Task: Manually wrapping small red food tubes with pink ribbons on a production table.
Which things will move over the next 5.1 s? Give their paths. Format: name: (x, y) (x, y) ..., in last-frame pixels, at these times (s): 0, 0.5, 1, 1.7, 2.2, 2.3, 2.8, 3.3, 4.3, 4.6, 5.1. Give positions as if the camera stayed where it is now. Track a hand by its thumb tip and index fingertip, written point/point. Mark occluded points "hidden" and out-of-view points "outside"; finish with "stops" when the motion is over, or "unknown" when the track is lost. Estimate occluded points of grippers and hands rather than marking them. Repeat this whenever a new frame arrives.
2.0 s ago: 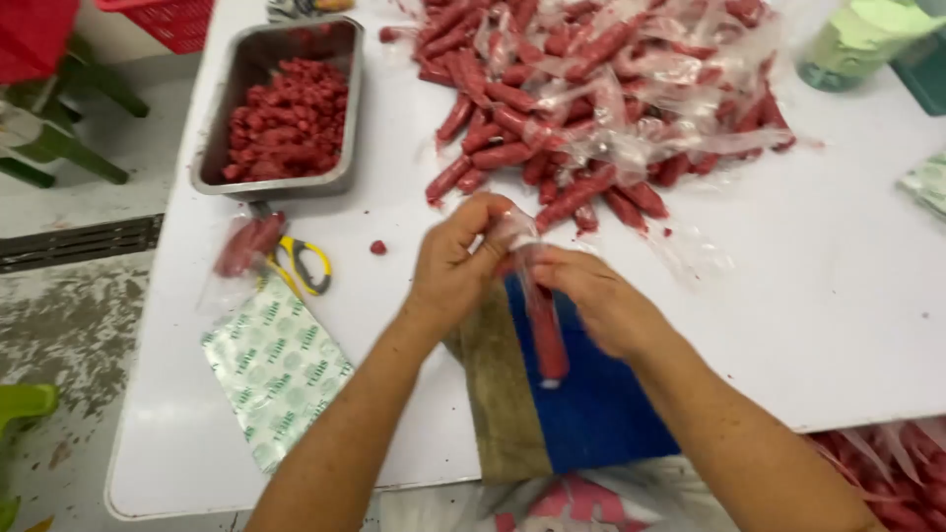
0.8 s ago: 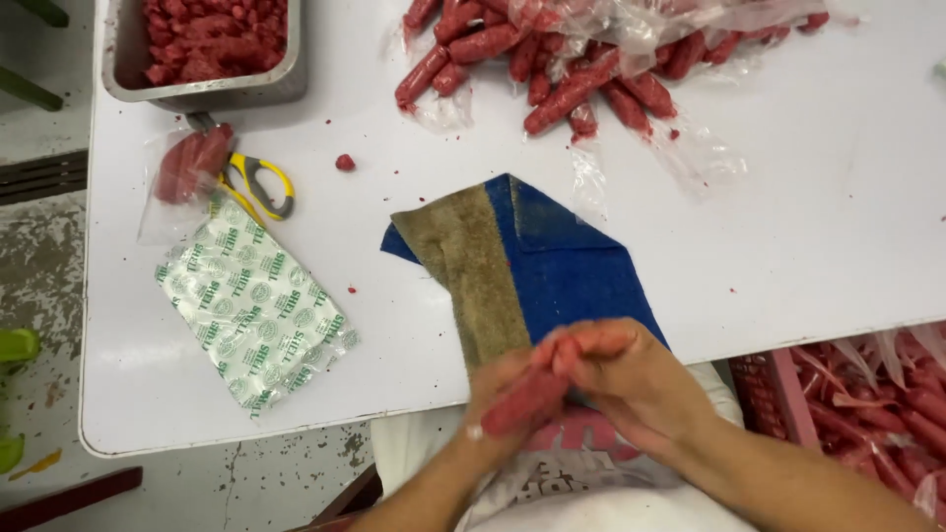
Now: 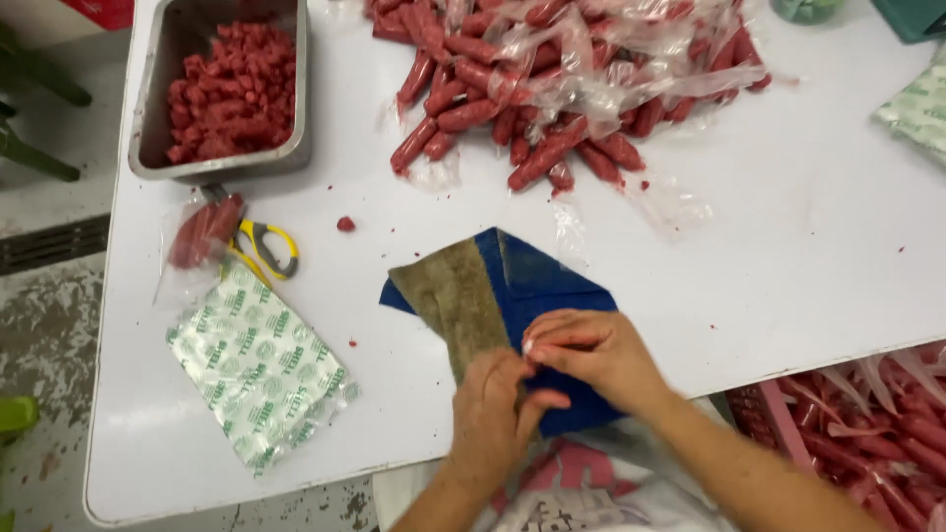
red food tube in clear wrapper: (538, 364) (579, 360) hidden hidden hidden hidden hidden hidden hidden hidden hidden
red food tube in clear wrapper: (467, 114) (467, 114) (522, 156) (594, 405) (583, 451) (589, 491) (565, 354) (567, 370) hidden hidden hidden
red food tube in clear wrapper: (485, 78) (485, 78) (485, 78) (485, 78) (485, 78) (485, 78) (485, 78) (485, 78) (466, 159) (539, 237) (565, 289)
left hand: (565, 398)/(526, 368) (518, 253)/(518, 272) (532, 186)/(533, 171) (580, 423)/(608, 418) (536, 468)/(549, 468) (548, 433)/(556, 435) (563, 358)/(546, 370) (585, 388)/(554, 367) (500, 192)/(495, 197) (560, 176)/(574, 171) (520, 189)/(514, 146)
right hand: (534, 355)/(531, 354) (567, 359)/(548, 352) (645, 300)/(628, 248) (600, 390)/(539, 345) (612, 457)/(603, 478) (633, 470)/(624, 479) (579, 365)/(560, 360) (568, 373)/(554, 361) (793, 348)/(778, 289) (545, 216)/(519, 215) (572, 257)/(553, 279)

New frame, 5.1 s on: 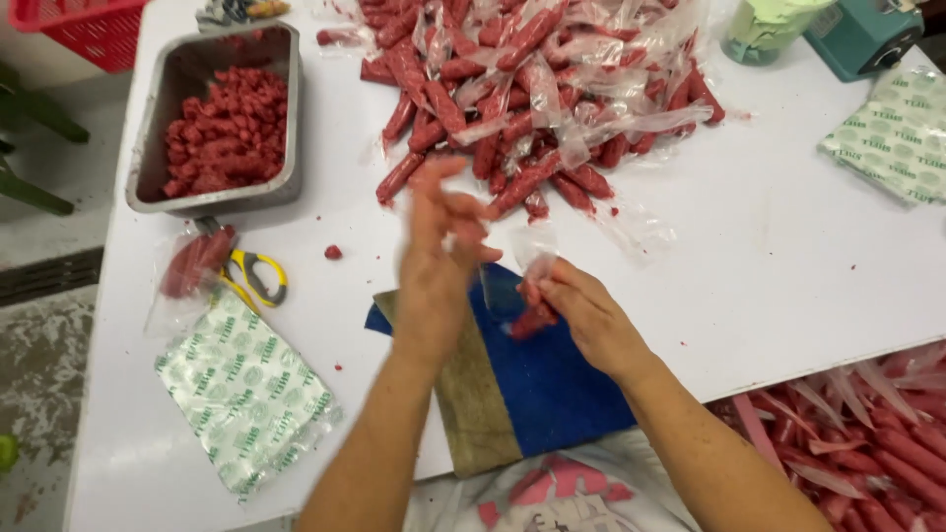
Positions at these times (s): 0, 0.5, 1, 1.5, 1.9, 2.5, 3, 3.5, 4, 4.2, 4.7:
red food tube in clear wrapper: (534, 316) (534, 386) (512, 422) (510, 378) (526, 388) (544, 345) (590, 337) hidden hidden hidden hidden
red food tube in clear wrapper: (525, 183) (525, 183) (525, 183) (525, 183) (525, 183) (525, 183) (525, 183) (556, 231) (542, 355) (530, 406) (549, 476)
left hand: (483, 226)/(480, 185) (519, 385)/(524, 402) (494, 503)/(504, 501) (514, 382)/(509, 392) (550, 411)/(531, 396) (556, 402)/(536, 383) (558, 336)/(563, 349) (565, 244)/(546, 244) (533, 309)/(543, 327) (494, 411)/(512, 438) (521, 501)/(530, 523)
right hand: (542, 285)/(525, 306) (538, 371)/(523, 385) (574, 477)/(560, 496) (547, 386)/(535, 392) (535, 389)/(522, 374) (525, 351)/(524, 346) (560, 374)/(546, 356) (691, 324)/(665, 287) (550, 347)/(544, 366) (556, 376)/(550, 397) (585, 509)/(572, 522)

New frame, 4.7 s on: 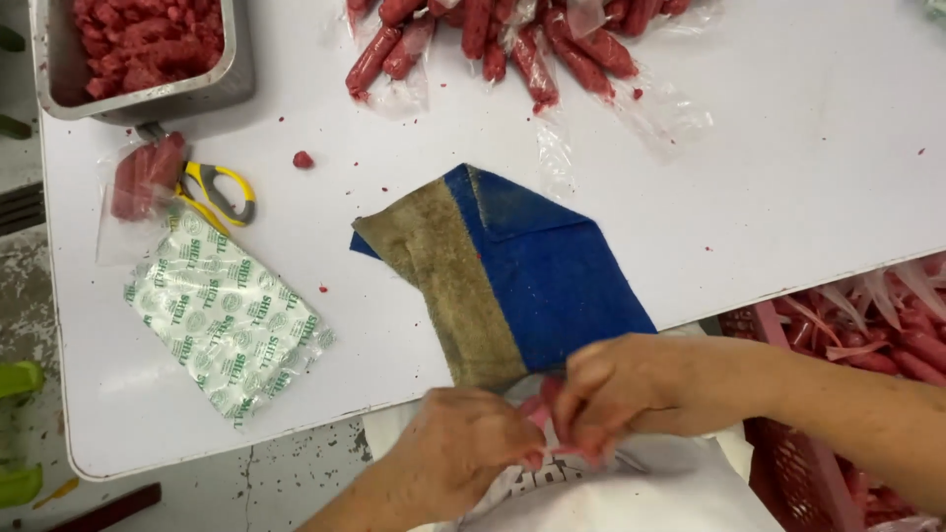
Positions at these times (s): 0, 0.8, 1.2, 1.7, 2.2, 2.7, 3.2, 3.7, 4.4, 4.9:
red food tube in clear wrapper: (553, 405) (529, 322) (534, 287) (568, 300) hidden hidden hidden hidden hidden hidden
red food tube in clear wrapper: (606, 52) (606, 52) (606, 52) (606, 52) (625, 43) (640, 166) (542, 285) (585, 373) (560, 311) (570, 281)
left hand: (523, 429)/(533, 450) (541, 338)/(509, 306) (558, 331)/(532, 304) (567, 275)/(584, 285) (649, 83)/(660, 90) (674, 25)/(689, 82) (527, 391)/(558, 384) (533, 398)/(547, 397) (577, 320)/(544, 298) (575, 329)/(545, 296)
right hand: (593, 441)/(578, 451) (534, 324)/(525, 340) (529, 291)/(524, 284) (577, 313)/(558, 305) (918, 284)/(914, 227) (643, 164)/(620, 200) (549, 353)/(540, 349) (609, 390)/(594, 400) (570, 315)/(560, 331) (559, 284)/(555, 281)

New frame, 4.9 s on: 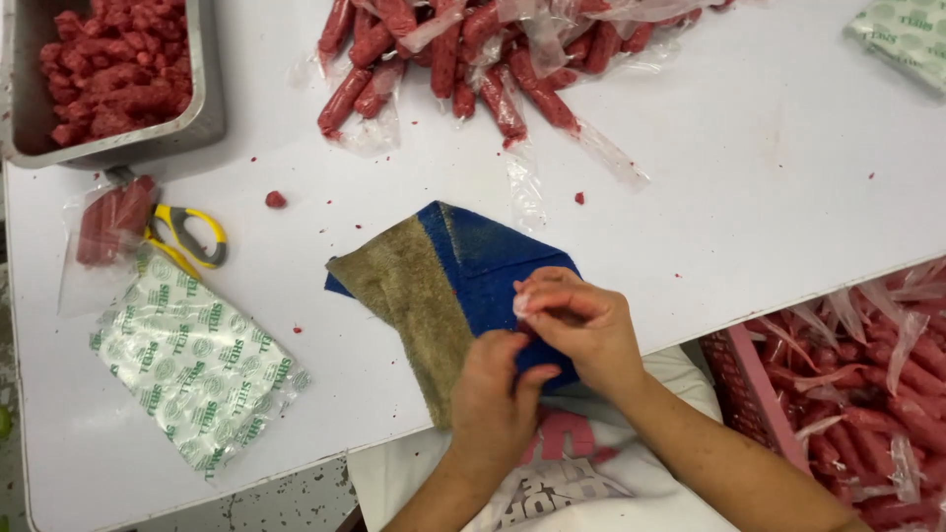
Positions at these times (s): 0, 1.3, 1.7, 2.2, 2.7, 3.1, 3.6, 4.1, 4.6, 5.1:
red food tube in clear wrapper: (544, 93) (559, 76) (621, 231) (524, 335) (506, 372) (514, 352) (538, 309) (768, 311) hidden hidden
red food tube in clear wrapper: (501, 106) (501, 106) (501, 106) (501, 106) (501, 106) (501, 106) (501, 106) (506, 108) (514, 110) (479, 140)
left hand: (542, 361)/(513, 327) (592, 138)/(598, 141) (638, 113)/(645, 134) (512, 412)/(538, 435) (542, 357)/(546, 386) (544, 387)/(505, 337) (504, 333)/(468, 296) (567, 131)/(551, 110) (509, 59)/(520, 69) (401, 199)/(396, 169)
right hand: (524, 316)/(520, 314) (839, 305)/(854, 237) (628, 174)/(600, 188) (525, 397)/(515, 391) (550, 341)/(545, 328) (523, 360)/(515, 373) (514, 320)/(523, 302) (735, 323)/(725, 298) (575, 106)/(555, 43) (479, 163)/(477, 155)

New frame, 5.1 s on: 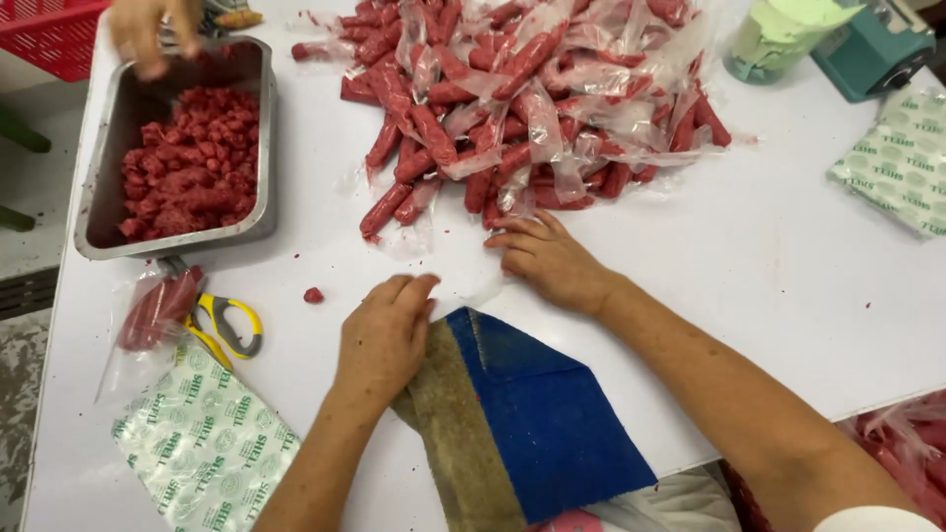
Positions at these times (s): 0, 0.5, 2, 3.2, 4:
red food tube in clear wrapper: (506, 245) (533, 376) (535, 467) hidden hidden
red food tube in clear wrapper: hidden hidden hidden (616, 138) (651, 431)
left hand: (434, 302)/(431, 274) (498, 410)/(503, 388) (554, 480)/(525, 445) (635, 170)/(647, 131) (673, 467)/(678, 475)
right hand: (505, 267)/(503, 259) (557, 388)/(540, 406) (540, 475)/(527, 460) (881, 506)/(896, 443) (653, 411)/(630, 428)

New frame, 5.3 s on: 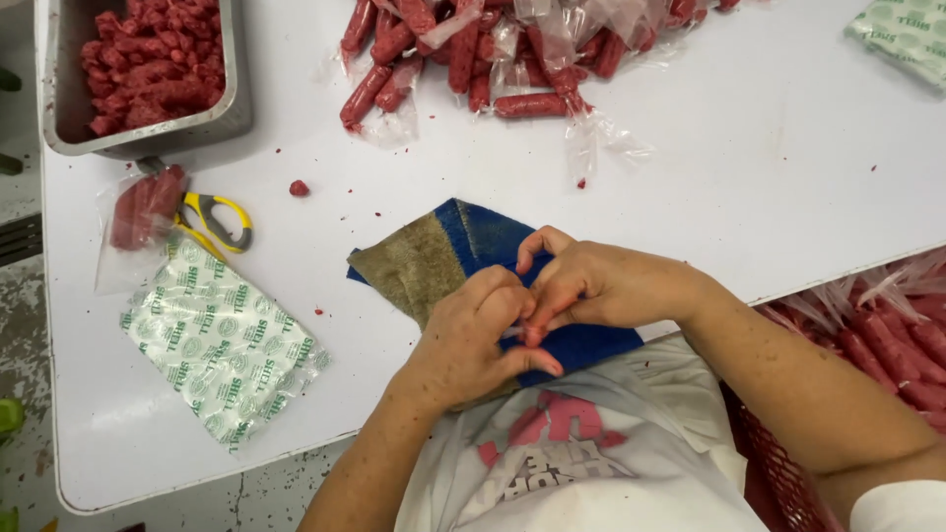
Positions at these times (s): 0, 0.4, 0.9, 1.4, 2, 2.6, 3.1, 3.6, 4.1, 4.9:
red food tube in clear wrapper: (534, 334) (551, 304) (607, 315) hidden hidden hidden hidden hidden hidden hidden
red food tube in clear wrapper: (534, 105) (534, 105) (534, 105) (603, 105) (575, 309) (566, 472) (498, 303) (521, 346) (517, 316) hidden
red food tube in clear wrapper: hidden hidden hidden hidden (561, 99) (561, 99) (561, 99) (561, 99) (561, 99) (610, 153)
left hand: (560, 367)/(527, 313) (557, 343)/(527, 308) (547, 234)/(562, 234) (657, 101)/(649, 102) (488, 388)/(524, 339) (516, 394)/(506, 402) (535, 348)/(538, 375) (543, 382)/(516, 331) (504, 314)/(512, 313) (650, 161)/(653, 159)
right hand: (540, 334)/(527, 345) (537, 304)/(535, 288) (602, 321)/(590, 313) (721, 159)/(711, 108) (554, 339)/(561, 340) (594, 448)/(577, 447) (531, 300)/(527, 299) (525, 347)/(513, 360) (518, 317)/(527, 297) (688, 212)/(682, 161)

